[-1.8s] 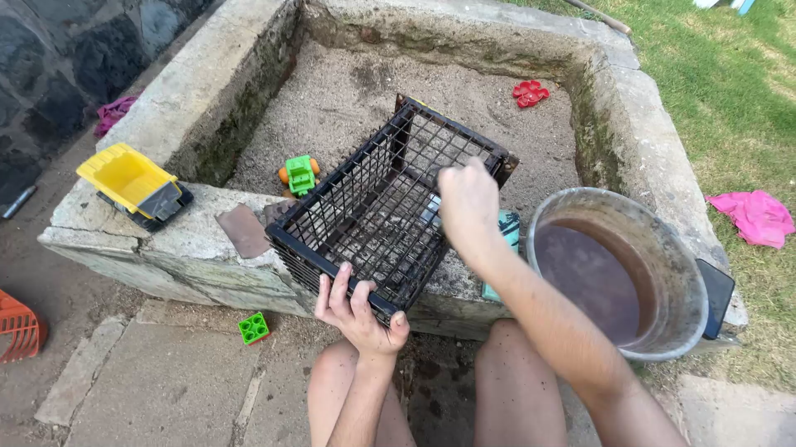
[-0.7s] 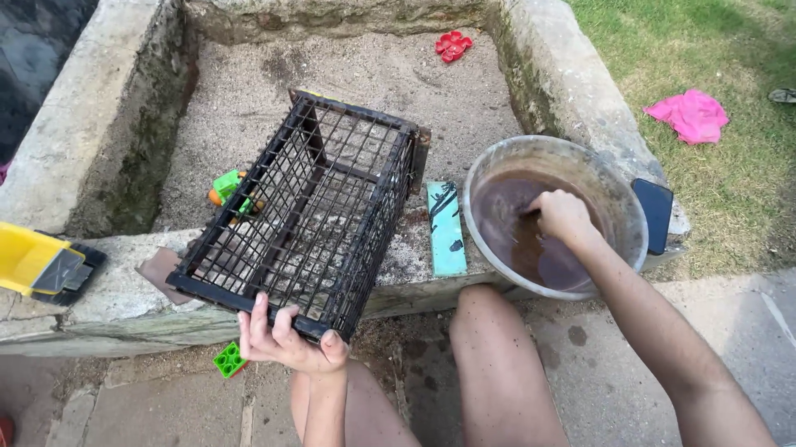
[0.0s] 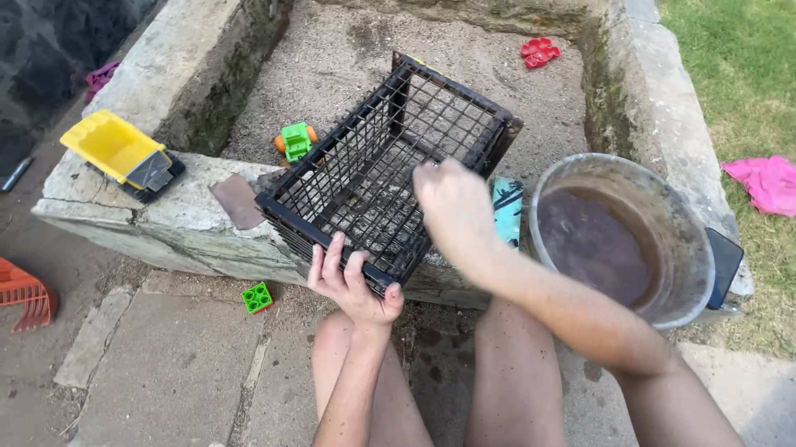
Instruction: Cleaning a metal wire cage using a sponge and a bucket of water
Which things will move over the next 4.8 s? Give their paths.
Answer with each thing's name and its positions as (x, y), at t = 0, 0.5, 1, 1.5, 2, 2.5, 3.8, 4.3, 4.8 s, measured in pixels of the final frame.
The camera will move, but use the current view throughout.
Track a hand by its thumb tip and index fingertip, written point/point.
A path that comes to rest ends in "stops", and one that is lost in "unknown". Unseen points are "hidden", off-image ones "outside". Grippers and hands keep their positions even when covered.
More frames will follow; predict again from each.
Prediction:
dark metal wire cage: (386, 174) (369, 178) (374, 180) (380, 179) stops
black scrubbing sponge: (526, 172) (467, 114) (457, 117) (444, 160) (430, 165) hidden hidden hidden (573, 191)
left hand: (401, 289)/(365, 253) (399, 291)/(367, 254) (399, 295)/(366, 256) (399, 295)/(365, 255) (402, 295)/(366, 253) (406, 282)/(366, 257) (406, 276)/(366, 252) (408, 273)/(368, 248) (401, 271)/(368, 247)
right hand: (432, 181)/(425, 182) (485, 117)/(480, 117) (477, 126)/(457, 116) (463, 161)/(446, 163) (449, 170)/(434, 171) (419, 233)/(403, 217) (449, 188)/(449, 185) (434, 225)/(426, 205) (576, 201)/(560, 179)

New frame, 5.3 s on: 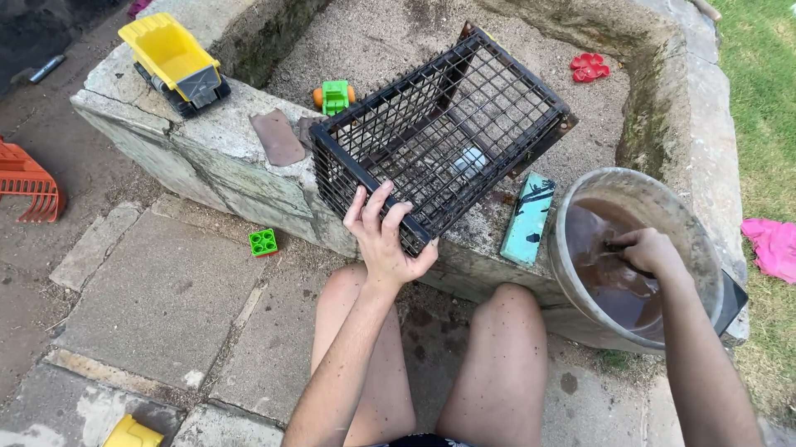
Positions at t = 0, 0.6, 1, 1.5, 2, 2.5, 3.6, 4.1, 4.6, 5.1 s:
black scrubbing sponge: (618, 248) (441, 139) (450, 135) (460, 132) (467, 129) hidden hidden hidden (334, 113) hidden
right hand: (626, 251)/(608, 243) (473, 149)/(433, 141) (473, 119)/(429, 121) (452, 171)/(416, 164) (498, 149)/(465, 134) (492, 149)/(451, 150) (499, 92)/(476, 84) (482, 130)/(448, 123) (367, 123)/(335, 128) (485, 208)/(437, 209)

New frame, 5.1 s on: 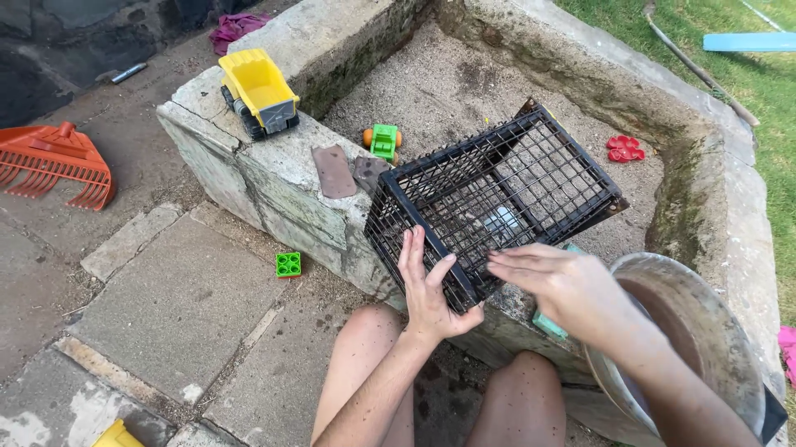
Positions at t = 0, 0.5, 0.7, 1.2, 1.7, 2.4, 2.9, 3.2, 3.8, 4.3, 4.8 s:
black scrubbing sponge: hidden hidden hidden hidden (530, 277) (718, 423) (666, 415) stops
left hand: (483, 296)/(454, 257) (484, 296)/(453, 259) (482, 296)/(454, 259) (485, 297)/(453, 259) (481, 298)/(456, 256) (307, 292)/(312, 285) (305, 299)/(289, 275) (352, 264)/(353, 265) (326, 303)/(315, 271) (462, 271)/(459, 237) (488, 284)/(485, 240)
right hand: (542, 279)/(493, 271) (467, 224)/(436, 219) (517, 289)/(478, 270) (446, 190)/(414, 186) (576, 301)/(529, 292) (721, 410)/(742, 389) (522, 384)/(506, 339) (327, 384)/(300, 336) (434, 404)/(417, 375) (717, 409)/(731, 386) (641, 339)/(634, 346)

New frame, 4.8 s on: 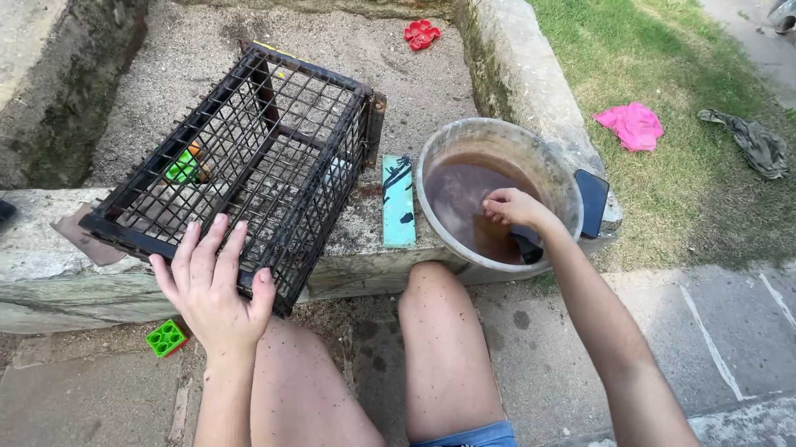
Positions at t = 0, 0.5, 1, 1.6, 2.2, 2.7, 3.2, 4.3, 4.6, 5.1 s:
dark metal wire cage: (249, 174) (249, 174) (244, 173) (247, 176) (240, 179) (232, 190) (232, 190) (263, 203) (240, 159) (251, 137)
left hand: (263, 268)/(242, 225) (260, 269)/(241, 227) (261, 265)/(241, 227) (269, 269)/(248, 227) (269, 275)/(243, 231) (263, 311)/(221, 254) (118, 292)/(96, 262) (161, 172)/(170, 184) (73, 197)/(120, 187) (175, 222)/(204, 212)
right hand: (483, 203)/(483, 211) (466, 207)/(459, 212) (501, 181)/(509, 179) (501, 200)/(496, 164) (429, 269)/(415, 258) (411, 300)/(397, 293) (377, 190)/(373, 183) (349, 45)/(335, 77) outside (377, 88)/(363, 88)

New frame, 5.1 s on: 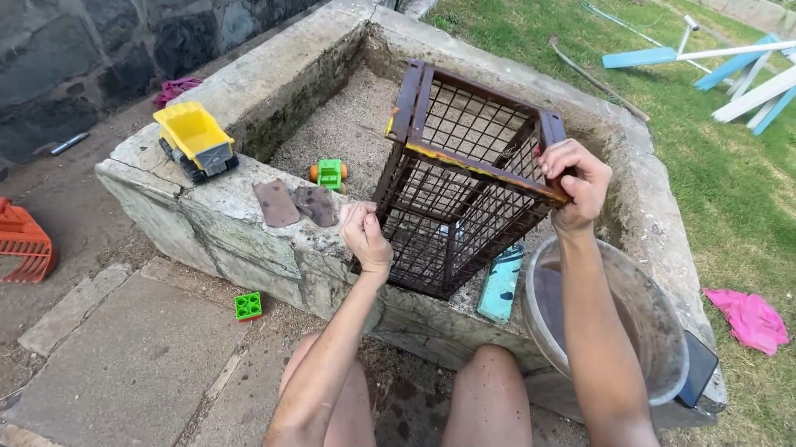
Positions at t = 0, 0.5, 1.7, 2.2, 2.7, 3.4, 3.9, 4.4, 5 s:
dark metal wire cage: (458, 180) (453, 170) (488, 172) (483, 162) (472, 153) stops
black scrubbing sponge: hidden hidden (639, 334) (590, 281) (446, 184) (424, 233) (449, 221) (454, 198) (487, 169)
left hand: (368, 215)/(380, 217) (362, 203)/(368, 194) (465, 144)/(457, 149) (450, 125)/(460, 137) (433, 127)/(450, 139) (430, 128)/(450, 139) stops
right hand: (563, 181)/(548, 178) (548, 173)/(525, 154) (636, 343)/(612, 314) (587, 285)/(577, 269) (445, 204)/(443, 192) (419, 250)/(418, 241) (449, 237)/(447, 227) (460, 221)/(459, 208) (491, 206)/(486, 186)

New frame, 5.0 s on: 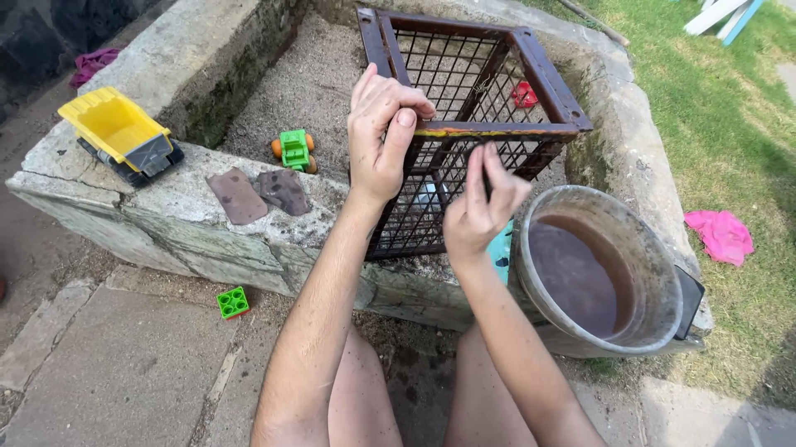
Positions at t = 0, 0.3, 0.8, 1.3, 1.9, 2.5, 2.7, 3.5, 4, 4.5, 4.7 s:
right hand: (485, 179)/(478, 158) (433, 272)/(423, 256) (425, 277)/(413, 251) (468, 216)/(467, 206) (491, 203)/(491, 193) (499, 197)/(501, 183) (456, 266)/(452, 243) (476, 269)/(465, 248) (460, 271)/(456, 242) (511, 207)/(521, 188) (485, 247)/(488, 221)

